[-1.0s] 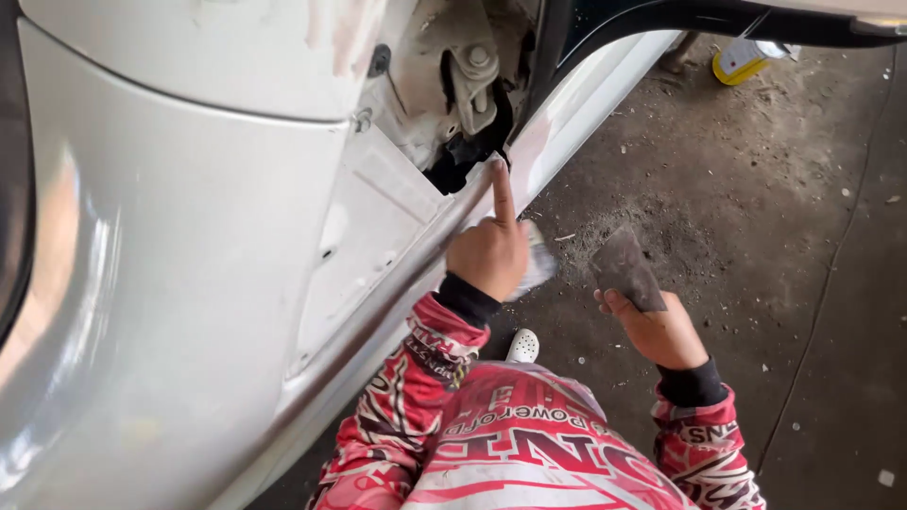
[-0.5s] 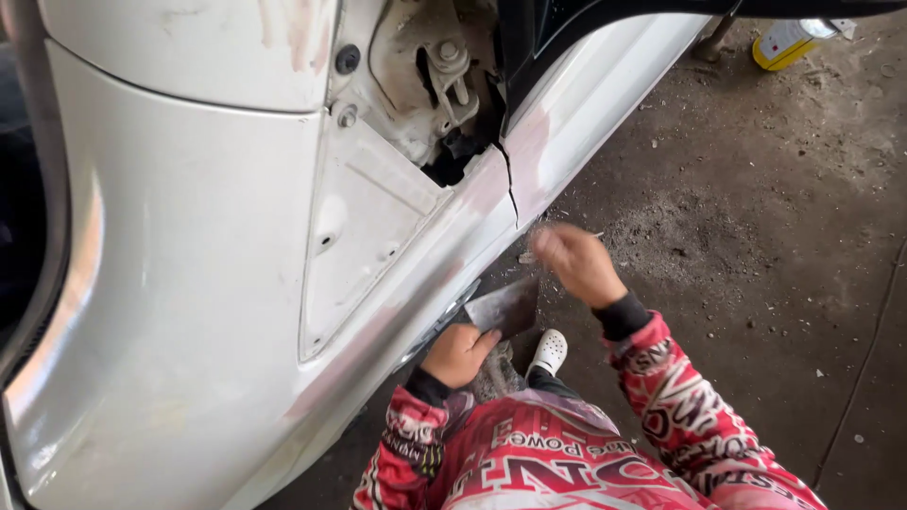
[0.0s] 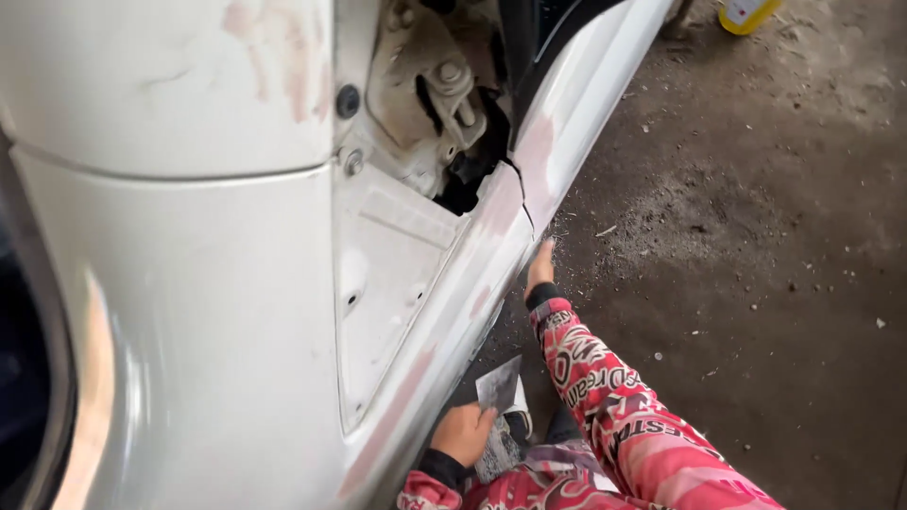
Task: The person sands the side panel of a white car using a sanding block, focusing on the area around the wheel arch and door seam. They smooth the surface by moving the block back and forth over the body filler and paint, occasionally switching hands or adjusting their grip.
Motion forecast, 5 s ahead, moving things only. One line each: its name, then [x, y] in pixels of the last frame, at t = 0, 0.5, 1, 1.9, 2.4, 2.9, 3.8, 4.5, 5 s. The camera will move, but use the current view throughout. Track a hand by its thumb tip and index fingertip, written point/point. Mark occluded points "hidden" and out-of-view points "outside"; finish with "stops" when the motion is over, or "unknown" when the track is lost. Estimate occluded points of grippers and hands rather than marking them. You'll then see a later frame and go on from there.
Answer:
flat metal putty scraper: [499, 385] [490, 389] [582, 356] outside outside hidden hidden hidden hidden
worn gray sandpaper pad: [497, 450] [485, 452] [551, 405] outside outside outside [597, 208] [593, 168] [560, 235]
left hand: [495, 409]/[480, 424] [484, 409]/[473, 424] [559, 366]/[539, 371] outside outside outside [529, 426]/[526, 418] [531, 413]/[526, 404] [531, 412]/[525, 404]
right hand: [552, 236]/[538, 244] [555, 226]/[571, 210] [592, 363]/[587, 354] outside outside outside [573, 245]/[609, 198] [583, 212]/[594, 167] [549, 272]/[566, 227]

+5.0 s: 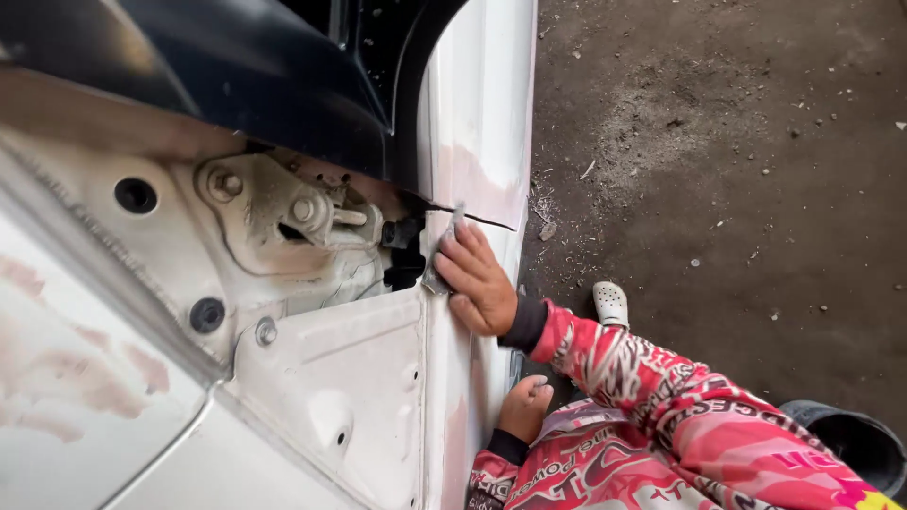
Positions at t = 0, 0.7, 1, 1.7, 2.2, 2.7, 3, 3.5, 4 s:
worn gray sandpaper pad: [442, 255] [506, 215] [489, 239] [454, 207] [456, 283] [449, 234] [468, 212] [502, 224] [527, 205]
left hand: [549, 388]/[545, 381] [548, 407]/[544, 400] [552, 401]/[543, 405] [555, 420]/[554, 420] [566, 430]/[564, 425] [561, 424]/[556, 414] [564, 427]/[556, 414] [559, 434]/[554, 428] [562, 458]/[554, 449]
right hand: [454, 289]/[438, 250] [497, 223]/[505, 195] [495, 257]/[498, 222] [466, 235]/[470, 196] [463, 324]/[452, 287] [456, 284]/[441, 244] [468, 244]/[469, 199] [502, 240]/[503, 215] [529, 216]/[527, 206]

